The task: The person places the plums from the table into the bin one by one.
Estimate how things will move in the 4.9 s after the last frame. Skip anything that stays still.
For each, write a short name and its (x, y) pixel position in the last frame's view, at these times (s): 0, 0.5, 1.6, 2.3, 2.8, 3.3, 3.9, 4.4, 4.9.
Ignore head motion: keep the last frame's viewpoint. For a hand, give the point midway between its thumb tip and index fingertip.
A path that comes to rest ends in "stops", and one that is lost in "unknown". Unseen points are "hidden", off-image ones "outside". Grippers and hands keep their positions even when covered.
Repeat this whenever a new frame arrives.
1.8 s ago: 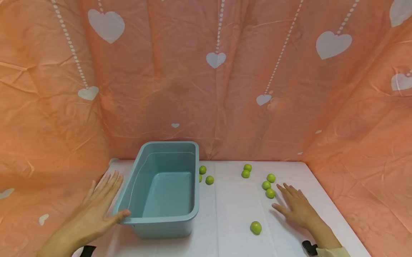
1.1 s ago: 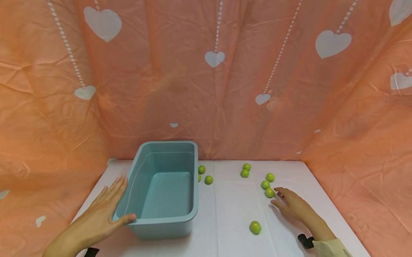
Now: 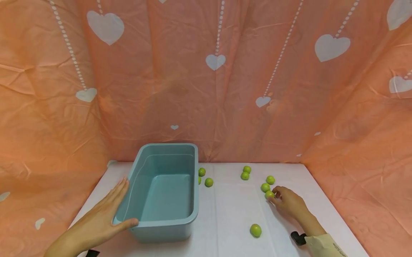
green plum: (270, 196) (270, 194) (247, 177) (228, 167) (214, 163) (196, 166) (178, 172) (169, 179) (166, 182)
right hand: (269, 198) (269, 195) (246, 179) (226, 170) (211, 165) (195, 168) (176, 175) (168, 181) (164, 184)

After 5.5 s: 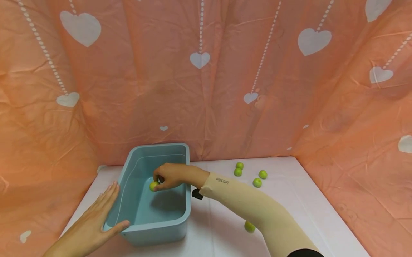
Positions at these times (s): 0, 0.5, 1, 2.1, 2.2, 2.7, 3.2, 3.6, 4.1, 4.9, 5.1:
green plum: (154, 186) (159, 191) (160, 192) (160, 219) (160, 219) hidden hidden hidden hidden hidden hidden
right hand: (153, 188) (158, 192) (159, 193) (150, 179) (151, 177) (169, 170) (192, 173) (207, 183) (224, 196) (243, 217) (245, 223)

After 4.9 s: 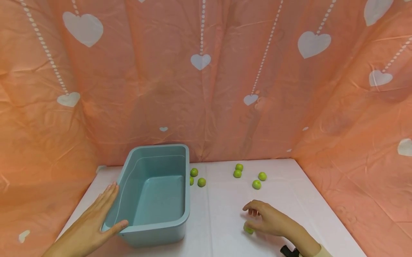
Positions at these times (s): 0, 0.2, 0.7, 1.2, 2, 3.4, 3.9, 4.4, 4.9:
green plum: (248, 228) (248, 228) (249, 227) (248, 225) (234, 208) (211, 178) (199, 171) (187, 167) (177, 164)
right hand: (242, 218) (244, 225) (246, 230) (246, 227) (231, 211) (208, 181) (197, 173) (185, 170) (175, 167)

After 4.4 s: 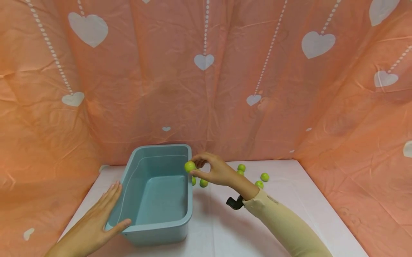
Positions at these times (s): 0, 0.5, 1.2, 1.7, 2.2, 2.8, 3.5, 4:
green plum: (190, 167) (179, 164) (164, 165) (155, 168) (152, 174) (152, 183) (152, 189) (156, 193)
right hand: (188, 169) (177, 167) (162, 167) (153, 172) (149, 177) (149, 186) (150, 191) (153, 195)

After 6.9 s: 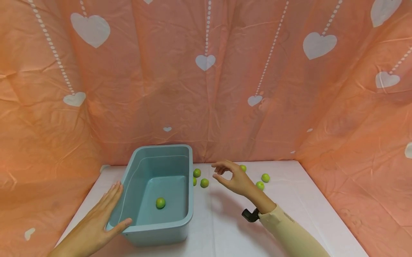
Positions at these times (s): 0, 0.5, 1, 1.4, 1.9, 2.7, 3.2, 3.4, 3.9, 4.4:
green plum: (260, 186) (260, 186) (260, 186) (260, 186) (260, 186) (259, 186) (257, 185) (255, 183) (245, 176) (237, 169)
right hand: (210, 172) (230, 175) (248, 177) (255, 179) (259, 184) (257, 186) (255, 185) (253, 184) (243, 177) (236, 170)

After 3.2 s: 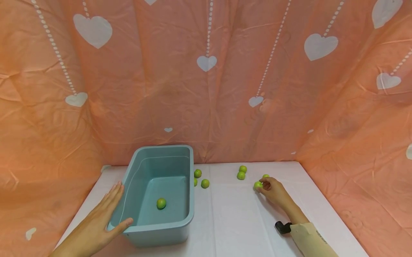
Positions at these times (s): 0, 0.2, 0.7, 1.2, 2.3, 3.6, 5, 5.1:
green plum: (258, 186) (256, 183) (246, 177) (238, 170) (211, 158) (180, 163) (158, 179) (157, 180)
right hand: (256, 186) (254, 184) (244, 178) (236, 171) (208, 161) (178, 165) (156, 181) (155, 182)

